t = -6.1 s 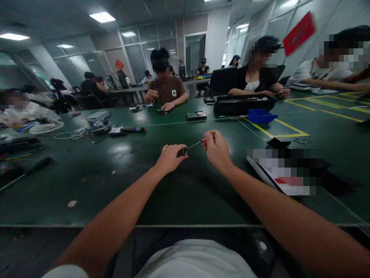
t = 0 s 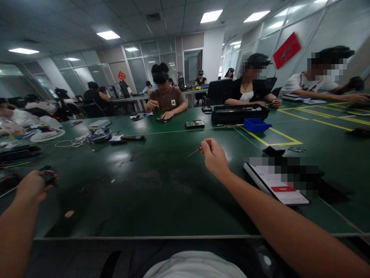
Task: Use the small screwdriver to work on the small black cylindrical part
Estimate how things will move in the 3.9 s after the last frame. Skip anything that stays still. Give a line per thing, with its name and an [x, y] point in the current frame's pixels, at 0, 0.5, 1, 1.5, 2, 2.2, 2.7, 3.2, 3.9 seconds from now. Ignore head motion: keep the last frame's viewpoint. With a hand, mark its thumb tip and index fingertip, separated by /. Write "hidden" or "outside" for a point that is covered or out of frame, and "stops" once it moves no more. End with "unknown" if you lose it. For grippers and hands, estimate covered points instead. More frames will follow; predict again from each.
small black cylindrical part: hidden [111, 151] [174, 152] [178, 160] stops
right hand: [203, 141]/[201, 146] [204, 141]/[202, 146] [206, 140]/[203, 144] [200, 143]/[198, 148] [196, 147]/[194, 149] [196, 147]/[195, 150] [198, 147]/[195, 147] [202, 142]/[201, 147] [201, 144]/[199, 148]

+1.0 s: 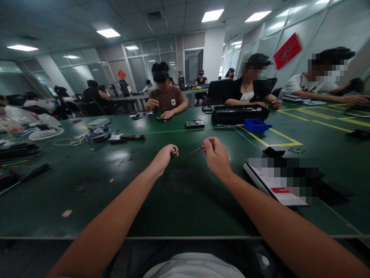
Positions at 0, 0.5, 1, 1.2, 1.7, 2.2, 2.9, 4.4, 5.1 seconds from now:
small red-handled screwdriver: [201, 148] [197, 151] [194, 152] [193, 152] [195, 153] [197, 151] [196, 151] [195, 152] [200, 150]
small black cylindrical part: [173, 152] [177, 160] [179, 159] [178, 159] [179, 159] [179, 159] [180, 160] [182, 163] [183, 162]
small round metal insert: hidden [178, 160] [180, 159] [179, 158] [179, 159] [180, 158] [181, 159] [185, 162] [195, 166]
left hand: [173, 150]/[176, 152] [180, 164]/[181, 162] [184, 164]/[184, 161] [184, 163]/[184, 159] [184, 163]/[184, 160] [184, 163]/[185, 158] [185, 165]/[185, 158] stops
right hand: [206, 140]/[203, 144] [200, 142]/[198, 148] [196, 147]/[194, 149] [195, 147]/[194, 150] [198, 147]/[195, 147] [202, 142]/[201, 147] [201, 144]/[199, 148] [197, 147]/[195, 149] [202, 144]/[201, 146]

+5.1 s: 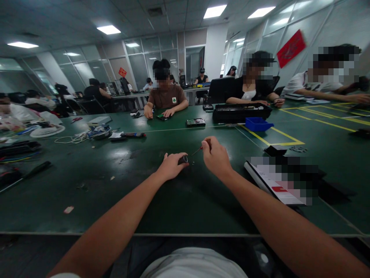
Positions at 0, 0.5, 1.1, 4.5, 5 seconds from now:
small black cylindrical part: [183, 160] [184, 156] [192, 162] [32, 186] [34, 184]
left hand: [188, 164]/[188, 156] [189, 160]/[189, 155] [198, 166]/[196, 164] [36, 180]/[35, 179] unknown

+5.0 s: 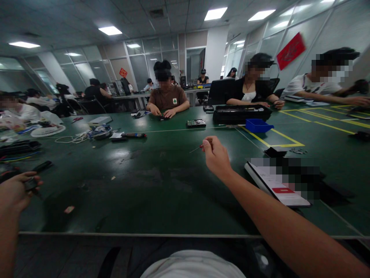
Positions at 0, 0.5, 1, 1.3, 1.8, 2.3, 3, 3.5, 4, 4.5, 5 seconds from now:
small black cylindrical part: [35, 183] [38, 181] [122, 150] [171, 148] [178, 157] [179, 157] [179, 156] [181, 158] [182, 159] [182, 159] [179, 155]
small round metal insert: hidden hidden hidden hidden [179, 156] [181, 155] [182, 155] [184, 158] [184, 159] [185, 159] [189, 164]
right hand: [204, 141]/[202, 143] [204, 140]/[203, 143] [206, 140]/[204, 143] [204, 140]/[203, 145] [203, 141]/[200, 143] [198, 145]/[197, 148] [202, 143]/[200, 145] [206, 140]/[203, 145] [204, 142]/[202, 147] [203, 142]/[201, 147] [207, 140]/[205, 145]

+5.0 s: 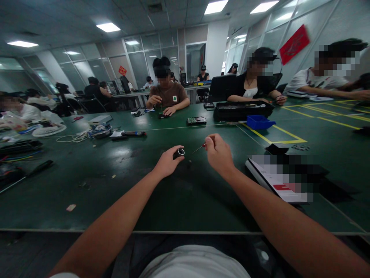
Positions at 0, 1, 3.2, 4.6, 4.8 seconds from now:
small black cylindrical part: [179, 153] [190, 158] hidden hidden [49, 173]
left hand: [183, 157]/[184, 147] [194, 162]/[194, 160] unknown

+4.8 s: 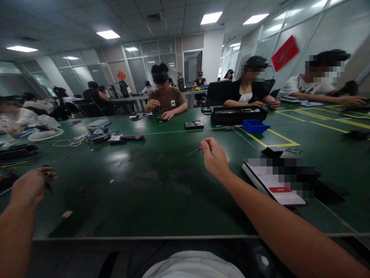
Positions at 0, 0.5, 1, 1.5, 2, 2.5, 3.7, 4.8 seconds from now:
small black cylindrical part: [47, 178] [137, 150] [179, 159] stops
left hand: [51, 175]/[49, 170] [139, 149]/[143, 143] [184, 164]/[186, 157] [183, 164]/[184, 155] stops
right hand: [203, 142]/[201, 145] [200, 143]/[199, 146] [202, 142]/[200, 146] [194, 147]/[196, 151] [198, 146]/[197, 146] [203, 141]/[201, 146] [200, 146]/[197, 144] [199, 144]/[197, 148]

